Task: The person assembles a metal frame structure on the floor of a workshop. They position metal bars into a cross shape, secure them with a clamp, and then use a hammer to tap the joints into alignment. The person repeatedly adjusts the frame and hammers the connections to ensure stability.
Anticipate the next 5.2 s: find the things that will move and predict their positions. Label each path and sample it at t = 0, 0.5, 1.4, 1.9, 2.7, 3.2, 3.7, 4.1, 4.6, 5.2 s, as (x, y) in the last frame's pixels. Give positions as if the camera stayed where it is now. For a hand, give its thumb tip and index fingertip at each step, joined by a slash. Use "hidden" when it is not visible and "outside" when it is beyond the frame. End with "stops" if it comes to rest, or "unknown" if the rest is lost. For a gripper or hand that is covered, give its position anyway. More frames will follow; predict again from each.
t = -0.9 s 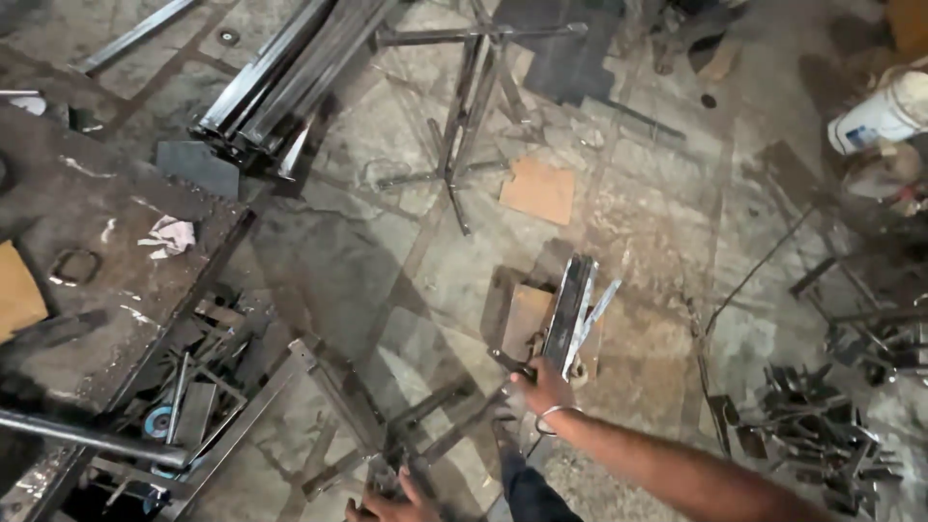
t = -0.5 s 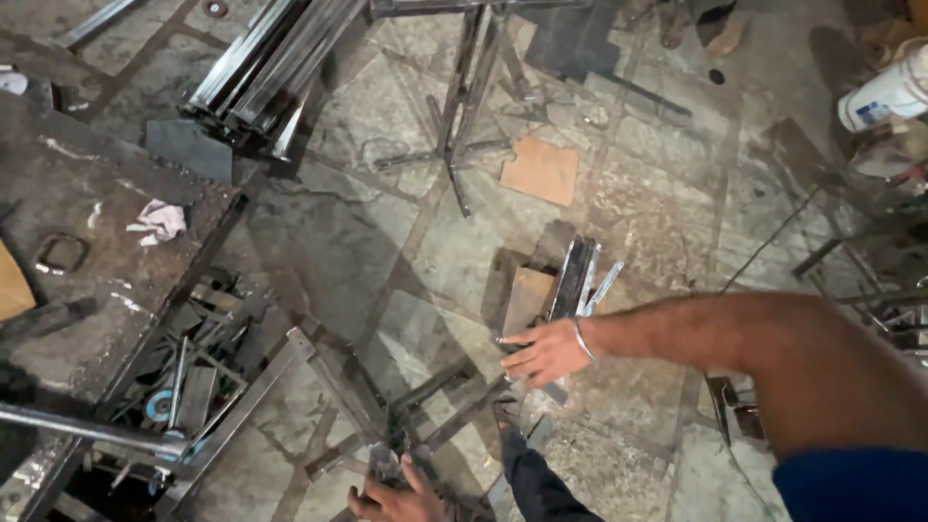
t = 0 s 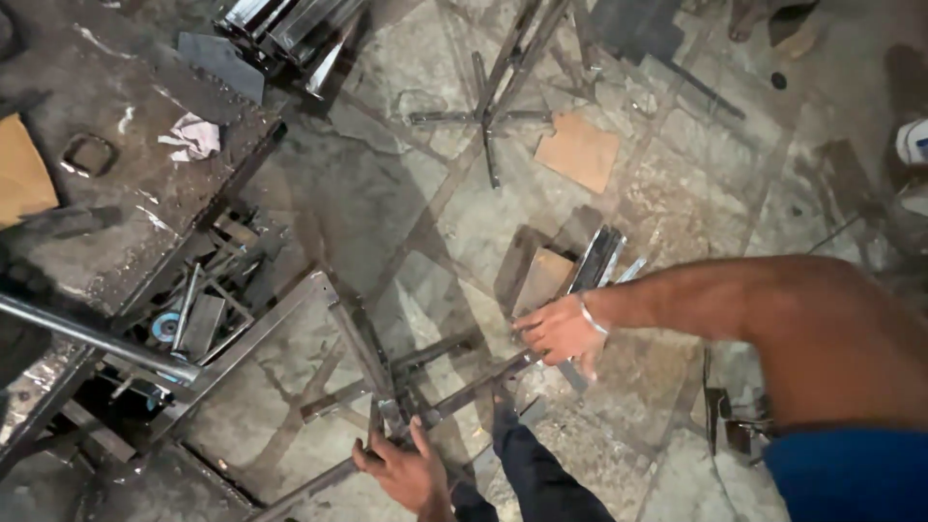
short flat metal bar tool: (555, 355) (543, 362) (557, 358) (559, 332) (550, 346) (560, 326) (532, 350) (548, 354) (550, 335) (541, 359)
left hand: (415, 419)/(370, 427) (408, 422)/(363, 434) (417, 420)/(372, 431) (425, 412)/(377, 422) (414, 413)/(372, 423) (419, 414)/(375, 422) (395, 420)/(360, 425) (410, 417)/(371, 429) (419, 415)/(378, 425) (410, 419)/(366, 435)
right hand: (600, 378)/(552, 356) (563, 367)/(541, 343) (584, 368)/(545, 350) (559, 332)/(570, 341) (529, 384)/(530, 352) (553, 355)/(567, 328) (540, 393)/(546, 371) (565, 375)/(536, 349) (537, 348)/(547, 345) (561, 380)/(549, 348)

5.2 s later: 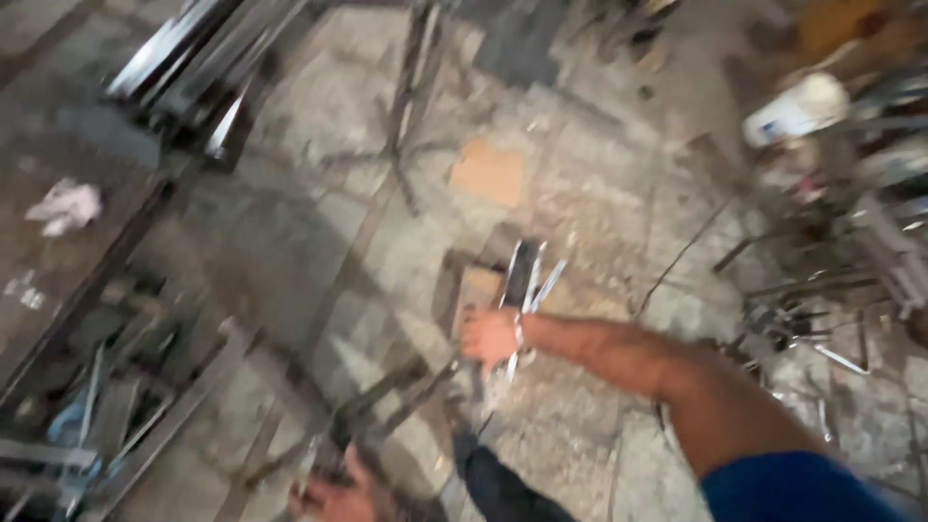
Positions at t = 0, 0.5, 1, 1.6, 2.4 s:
cross-shaped metal frame stand: (334, 447) (332, 444) (328, 453) (325, 450) (312, 452)
short flat metal bar tool: (474, 362) (475, 338) (471, 357) (470, 358) hidden
left hand: (352, 447)/(308, 475) (354, 443)/(312, 466) (349, 446)/(310, 471) (347, 448)/(306, 471) (329, 446)/(295, 469)
right hand: (495, 378)/(480, 351) (468, 372)/(480, 336) (493, 374)/(474, 351) (486, 372)/(457, 350) (462, 384)/(449, 345)

